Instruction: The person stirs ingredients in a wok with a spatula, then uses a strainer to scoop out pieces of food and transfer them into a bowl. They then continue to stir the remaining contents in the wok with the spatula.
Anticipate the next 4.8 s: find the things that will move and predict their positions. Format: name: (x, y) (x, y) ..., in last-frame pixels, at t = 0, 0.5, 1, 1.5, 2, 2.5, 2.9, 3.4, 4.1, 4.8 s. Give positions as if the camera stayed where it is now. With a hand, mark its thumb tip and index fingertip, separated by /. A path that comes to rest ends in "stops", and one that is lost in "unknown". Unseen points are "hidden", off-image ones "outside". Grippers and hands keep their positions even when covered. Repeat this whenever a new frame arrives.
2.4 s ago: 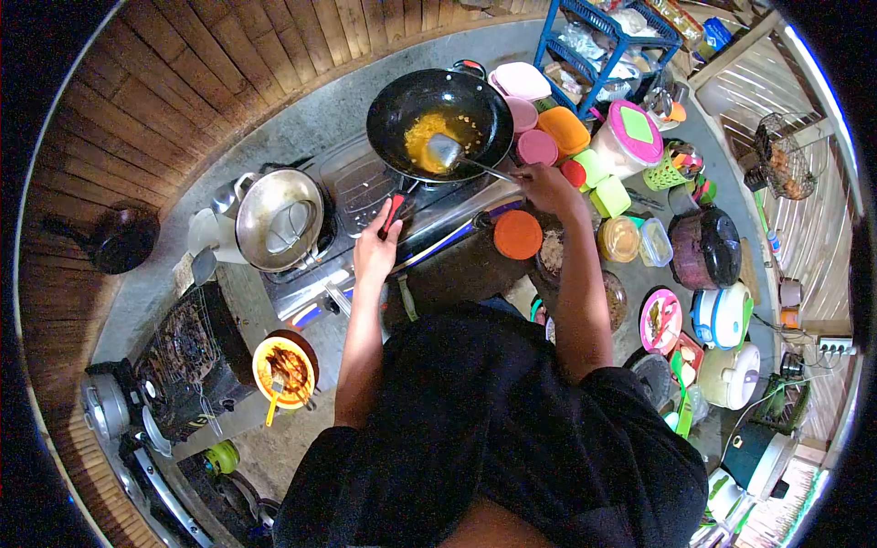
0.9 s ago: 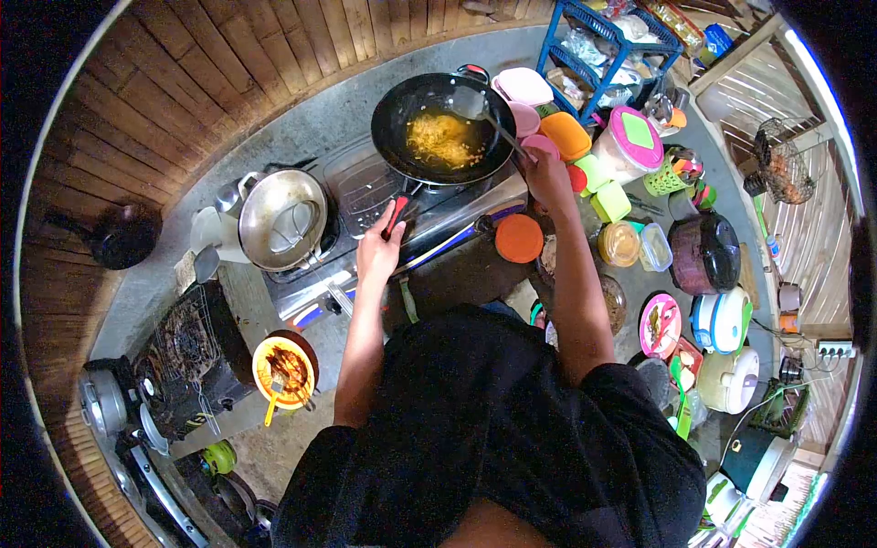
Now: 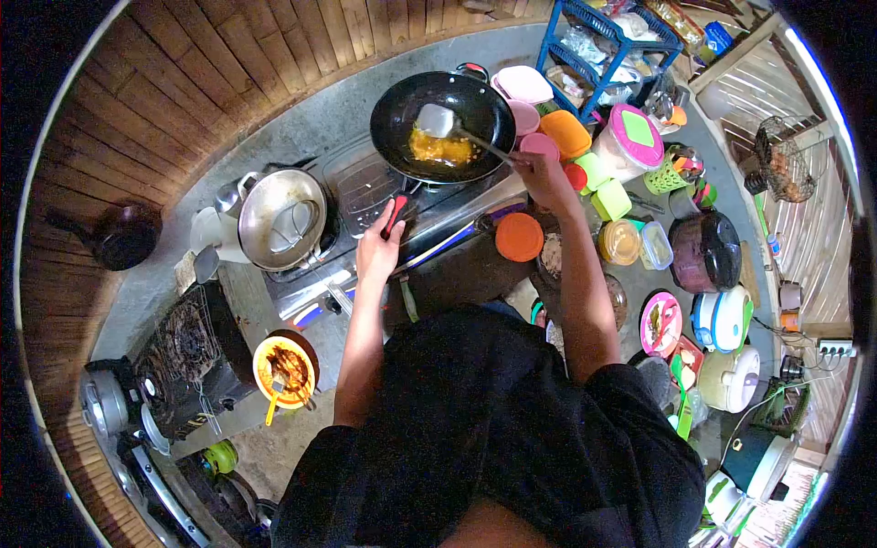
metal spatula: (466, 134) (491, 153) (481, 124) (467, 132) (464, 131) (481, 150) (456, 141) (490, 124) (484, 126) (465, 158)
right hand: (512, 162)/(506, 157) (535, 168)/(532, 162) (519, 146)/(514, 140) (507, 146)/(506, 147) (511, 154)/(507, 148) (527, 166)/(521, 158) (512, 161)/(503, 158) (522, 141)/(521, 137) (524, 147)/(520, 140) (524, 172)/(515, 168)

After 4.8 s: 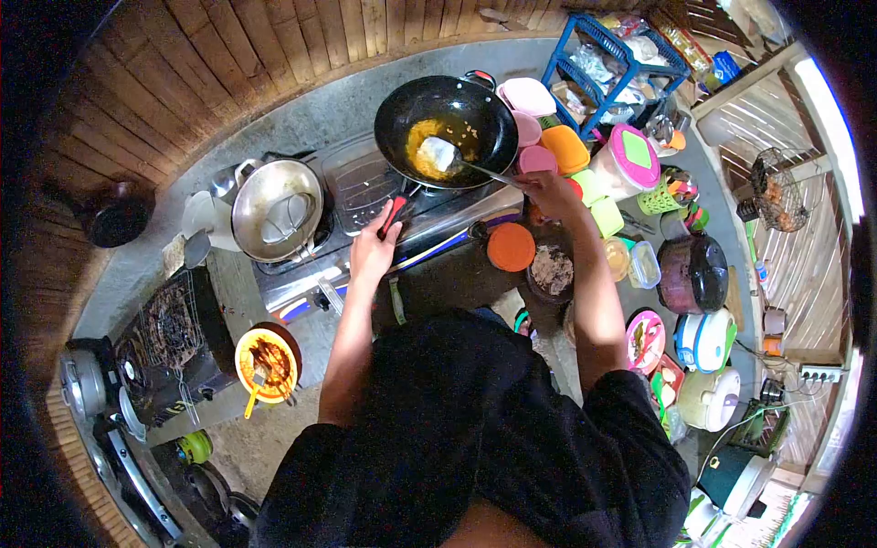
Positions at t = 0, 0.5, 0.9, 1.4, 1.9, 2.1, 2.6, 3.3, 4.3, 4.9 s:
metal spatula: (467, 164) (506, 131) (471, 165) (482, 132) (465, 150) (453, 161) (502, 136) (463, 161) (459, 149) (495, 152)
right hand: (524, 184)/(515, 179) (540, 161)/(535, 152) (522, 185)/(515, 177) (524, 154)/(518, 145) (503, 163)/(499, 157) (500, 172)/(494, 171) (541, 157)/(536, 149) (516, 175)/(510, 171) (514, 163)/(507, 154) (542, 170)/(537, 165)

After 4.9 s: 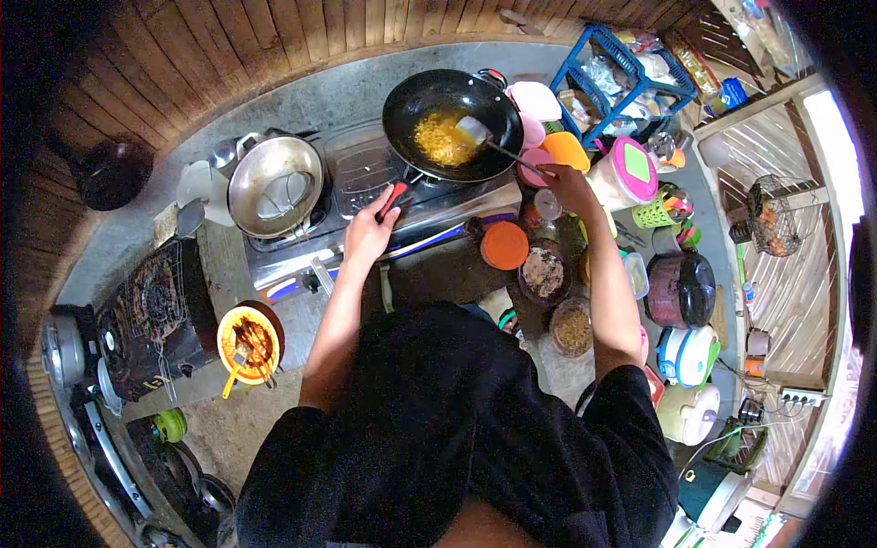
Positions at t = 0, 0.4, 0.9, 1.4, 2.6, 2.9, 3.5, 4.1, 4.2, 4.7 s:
metal spatula: (500, 149) (465, 158) (508, 131) (463, 162) (471, 138) (515, 132) (471, 161) (517, 136) (519, 144) (466, 159)
right hand: (544, 172)/(540, 167) (520, 178)/(513, 177) (537, 160)/(540, 155) (516, 181)/(510, 181) (521, 162)/(516, 154) (547, 158)/(547, 158) (523, 179)/(517, 180) (566, 156)/(561, 154) (564, 157)/(557, 155) (512, 171)/(507, 170)

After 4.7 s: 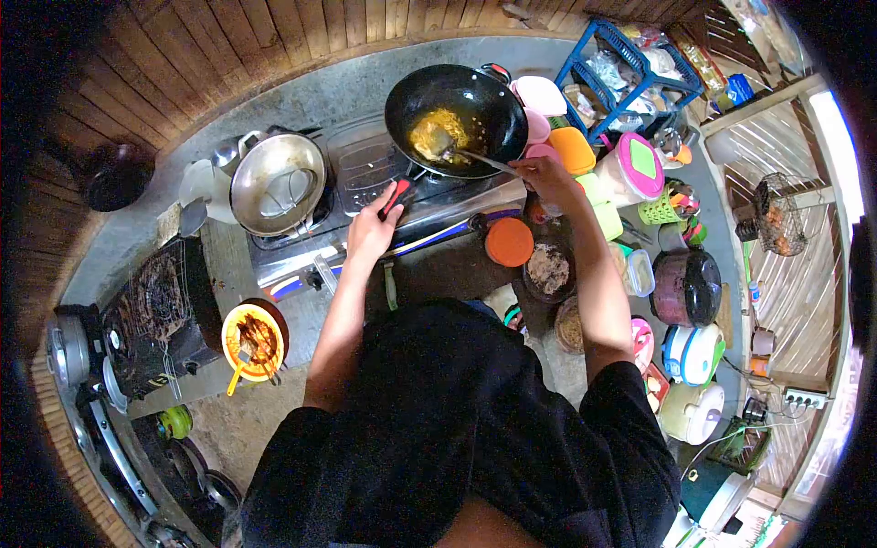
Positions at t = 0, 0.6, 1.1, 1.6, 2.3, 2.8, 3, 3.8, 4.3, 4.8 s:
metal spatula: (470, 155) (505, 130) (470, 157) (509, 117) (466, 148) (516, 134) (502, 148) (484, 125) (506, 141) (472, 141)
right hand: (516, 168)/(511, 167) (537, 156)/(532, 148) (513, 172)/(506, 172) (538, 146)/(535, 138) (516, 164)/(512, 170) (548, 162)/(547, 154) (543, 172)/(539, 163) (534, 158)/(527, 148) (545, 163)/(540, 159) (524, 167)/(517, 162)

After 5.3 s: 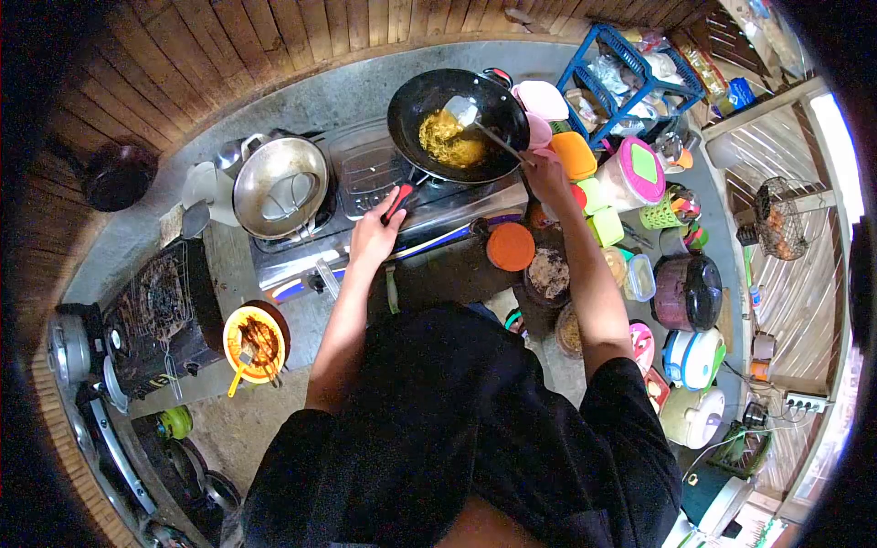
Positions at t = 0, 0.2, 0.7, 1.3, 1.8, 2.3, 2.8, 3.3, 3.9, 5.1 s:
metal spatula: (486, 132) (467, 143) (515, 124) (494, 168) (487, 128) (472, 138) (508, 130) (498, 149) (532, 133) (523, 144)
right hand: (524, 159)/(520, 151) (516, 166)/(510, 159) (551, 157)/(548, 150) (540, 181)/(536, 178) (528, 155)/(526, 147) (516, 158)/(512, 150) (555, 159)/(549, 150) (544, 164)/(540, 157) (579, 120)/(577, 121) (568, 129)/(567, 128)

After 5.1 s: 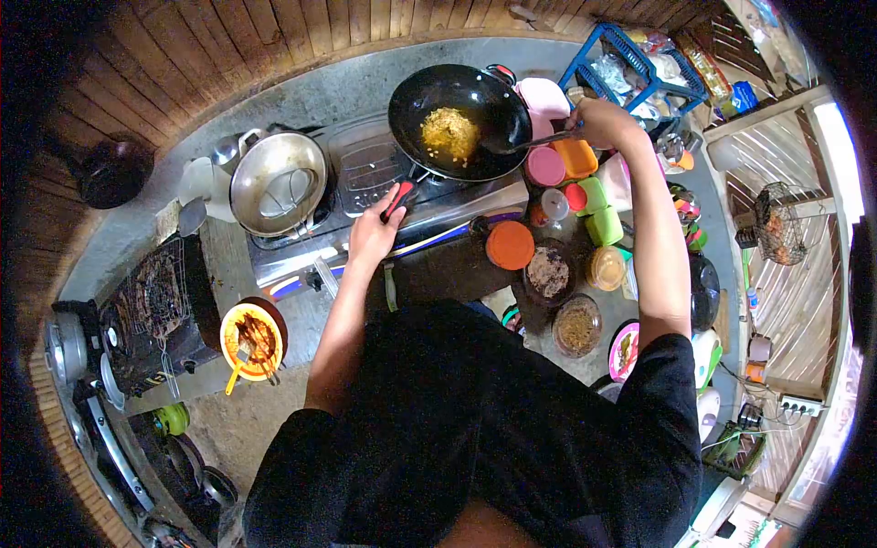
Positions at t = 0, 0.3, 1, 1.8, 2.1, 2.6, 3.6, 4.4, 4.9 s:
metal spatula: (526, 144) (515, 154) (525, 130) (528, 124) (535, 140) (484, 119) (496, 116) (532, 138) (496, 118)
right hand: (573, 130)/(572, 129) (562, 137)/(558, 134) (573, 124)/(567, 119) (564, 104)/(568, 104) (569, 119)/(571, 118) (530, 114)/(522, 115) (531, 106)/(533, 107) (574, 111)/(573, 107) (552, 111)/(547, 108)

